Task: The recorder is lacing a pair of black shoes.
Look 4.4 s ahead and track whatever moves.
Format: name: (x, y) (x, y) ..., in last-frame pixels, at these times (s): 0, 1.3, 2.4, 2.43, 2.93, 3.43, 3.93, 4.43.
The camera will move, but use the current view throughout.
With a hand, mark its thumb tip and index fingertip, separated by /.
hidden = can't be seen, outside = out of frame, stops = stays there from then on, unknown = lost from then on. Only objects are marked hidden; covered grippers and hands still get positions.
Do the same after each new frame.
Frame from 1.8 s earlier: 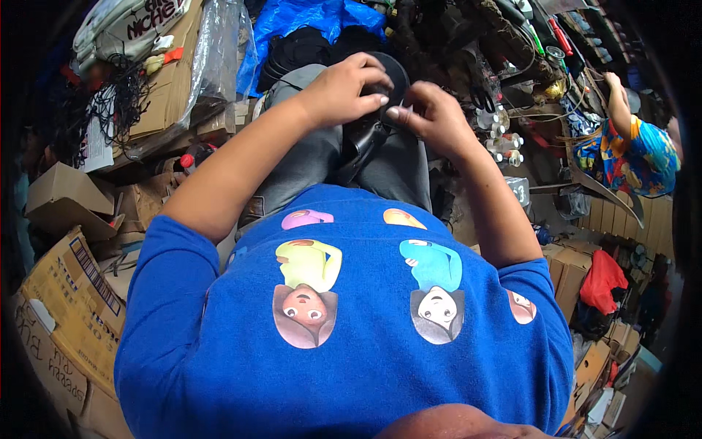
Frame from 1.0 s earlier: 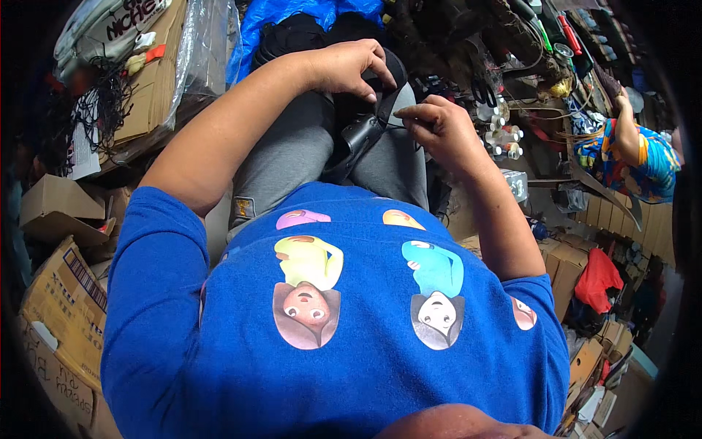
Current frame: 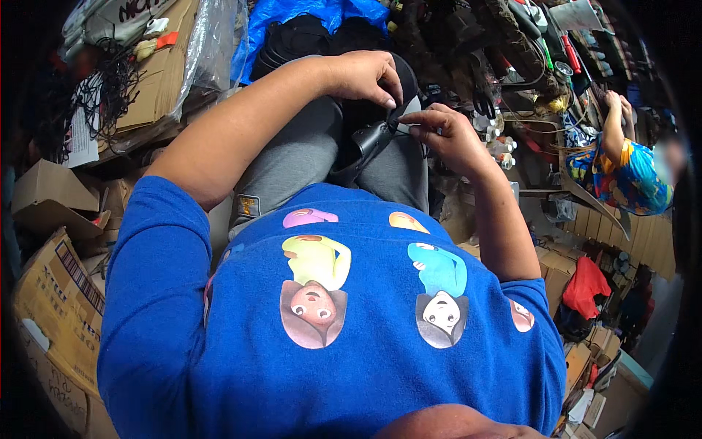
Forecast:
black lacing cord with needles: (398, 127) (396, 124) (387, 120) (387, 121) (375, 121) stops
left hand: (386, 109)/(398, 102) (380, 112)/(396, 106) (337, 94)/(341, 85) (324, 94)/(325, 87) (334, 120)/(345, 118) (354, 110)/(369, 107) (358, 113)/(370, 112) (361, 117)/(364, 109)
right hand: (413, 134)/(402, 122) (412, 128)/(404, 120) (402, 131)/(397, 121) (403, 133)/(396, 122) (402, 147)/(389, 122) (413, 131)/(393, 119) (405, 131)/(390, 117) (394, 130)/(389, 114)

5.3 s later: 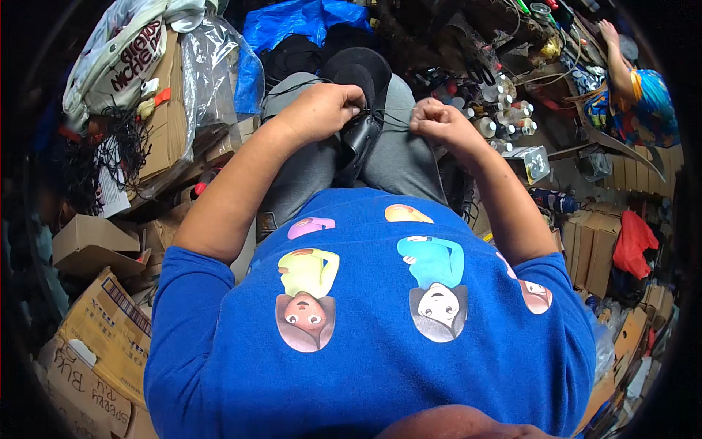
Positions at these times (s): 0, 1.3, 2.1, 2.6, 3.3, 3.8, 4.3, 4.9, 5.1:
black leather shoe upper: (361, 110) (348, 106) (348, 106) (351, 104) (343, 113) stops
black lacing cord with needles: (382, 116) (356, 109) (360, 109) (361, 110) (349, 105) (341, 117) (346, 86) (350, 100) (350, 101)
left hand: (355, 111)/(359, 106) (305, 114)/(309, 110) (315, 110)/(319, 106) (315, 109)/(323, 106) (183, 133)/(186, 125) (243, 137)/(236, 136) unknown
right hand: (413, 126)/(416, 130) (461, 74)/(459, 54) (420, 127)/(421, 122) (394, 113)/(393, 102) (507, 81)/(504, 84) (530, 65)/(513, 75) (619, 151)/(620, 141) (423, 100)/(424, 105) (431, 113)/(423, 105)

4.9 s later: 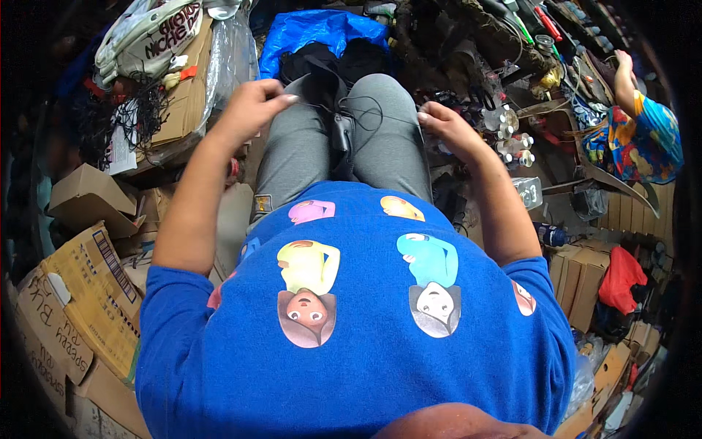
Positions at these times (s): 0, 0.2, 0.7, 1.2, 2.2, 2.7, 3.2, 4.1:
black leather shoe upper: (336, 111) (336, 111) (336, 111) (336, 111) (358, 114) stops
black lacing cord with needles: (351, 105) (351, 106) (347, 109) (368, 117) (377, 118) (380, 116) (382, 113) (374, 113)
left hand: (293, 101)/(281, 105) (241, 101)/(235, 111) (167, 127)/(164, 139) (243, 87)/(241, 61) (366, 112)/(371, 110) (355, 104)/(377, 100) (350, 96)/(357, 75) (267, 51)/(265, 70)
right hand: (419, 115)/(420, 120) (425, 127)/(419, 119) (429, 109)/(429, 113) (480, 120)/(476, 110) (393, 126)/(383, 116) (395, 115)/(384, 114) (384, 112)/(385, 109) (441, 86)/(440, 115)

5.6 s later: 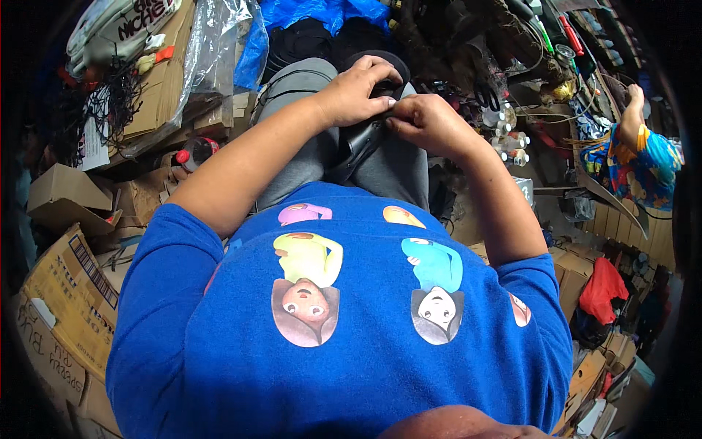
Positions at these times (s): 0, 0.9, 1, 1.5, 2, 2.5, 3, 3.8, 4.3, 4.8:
black lacing cord with needles: (389, 111) (394, 124) (393, 123) (391, 118) (386, 116) (373, 109) (378, 113) (377, 113) (378, 113) (385, 115)
left hand: (389, 103)/(398, 81) (372, 102)/(398, 83) (372, 102)/(398, 83) (370, 103)/(400, 83) (345, 75)/(371, 62) (342, 111)/(348, 106) (347, 105)/(358, 100) (352, 108)/(364, 99) (370, 113)/(367, 105) (356, 105)/(362, 101)
right hand: (391, 127)/(398, 123) (411, 121)/(405, 115) (410, 120)/(404, 115) (406, 121)/(398, 112) (399, 127)/(393, 111) (408, 138)/(388, 117) (414, 119)/(390, 110) (400, 124)/(387, 107) (385, 114)/(387, 108) (406, 126)/(408, 124)

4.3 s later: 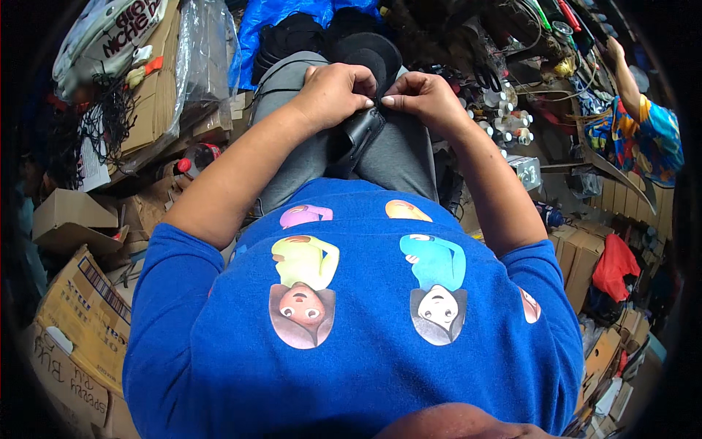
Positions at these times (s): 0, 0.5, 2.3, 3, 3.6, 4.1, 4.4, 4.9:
black lacing cord with needles: (378, 103) (388, 104) (378, 111) (378, 99) (394, 90) (386, 98) (385, 99) (376, 96)
left hand: (371, 103)/(366, 96) (356, 97)/(361, 92) unknown
right hand: (386, 103)/(388, 97) (408, 114)/(410, 112) (577, 205)/(581, 201) (471, 107)/(475, 112) (406, 90)/(400, 81) (395, 102)/(390, 94) (402, 107)/(393, 104) (377, 100)/(381, 94)

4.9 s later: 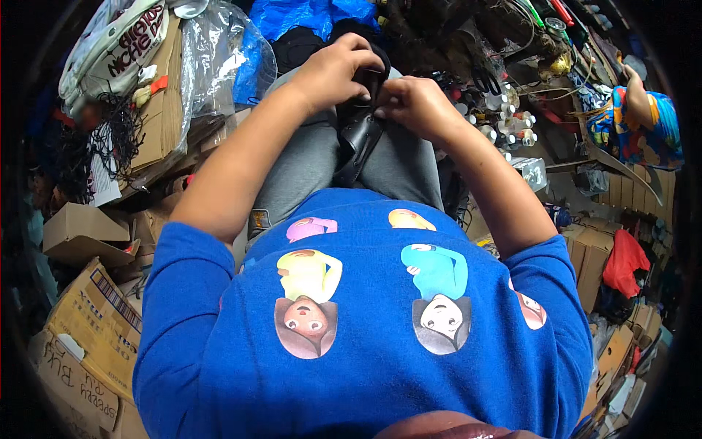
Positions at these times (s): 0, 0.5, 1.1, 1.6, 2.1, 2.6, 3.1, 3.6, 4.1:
black leather shoe upper: (362, 110) (359, 107) (359, 107) (369, 105) (368, 113) (367, 118) (369, 120) (383, 117) (372, 126)
black lacing cord with needles: (375, 108) (371, 105) (373, 106) (398, 135) (398, 135) (398, 135) (398, 135) (398, 135) (404, 133)
left hand: (362, 89)/(375, 61) (289, 76)/(288, 94) (243, 68)/(258, 85) (368, 159)/(360, 117) (358, 162)/(360, 130) (364, 161)/(360, 132) (368, 158)/(364, 125) (378, 160)/(371, 139) (394, 103)/(396, 84)
right hand: (378, 111)/(381, 105) (420, 75)/(419, 78) (453, 106)/(443, 115) (379, 84)/(385, 51) (391, 98)/(400, 72) (531, 401)/(447, 415) (336, 412)/(340, 406) (401, 106)/(414, 111) (416, 146)/(427, 148)

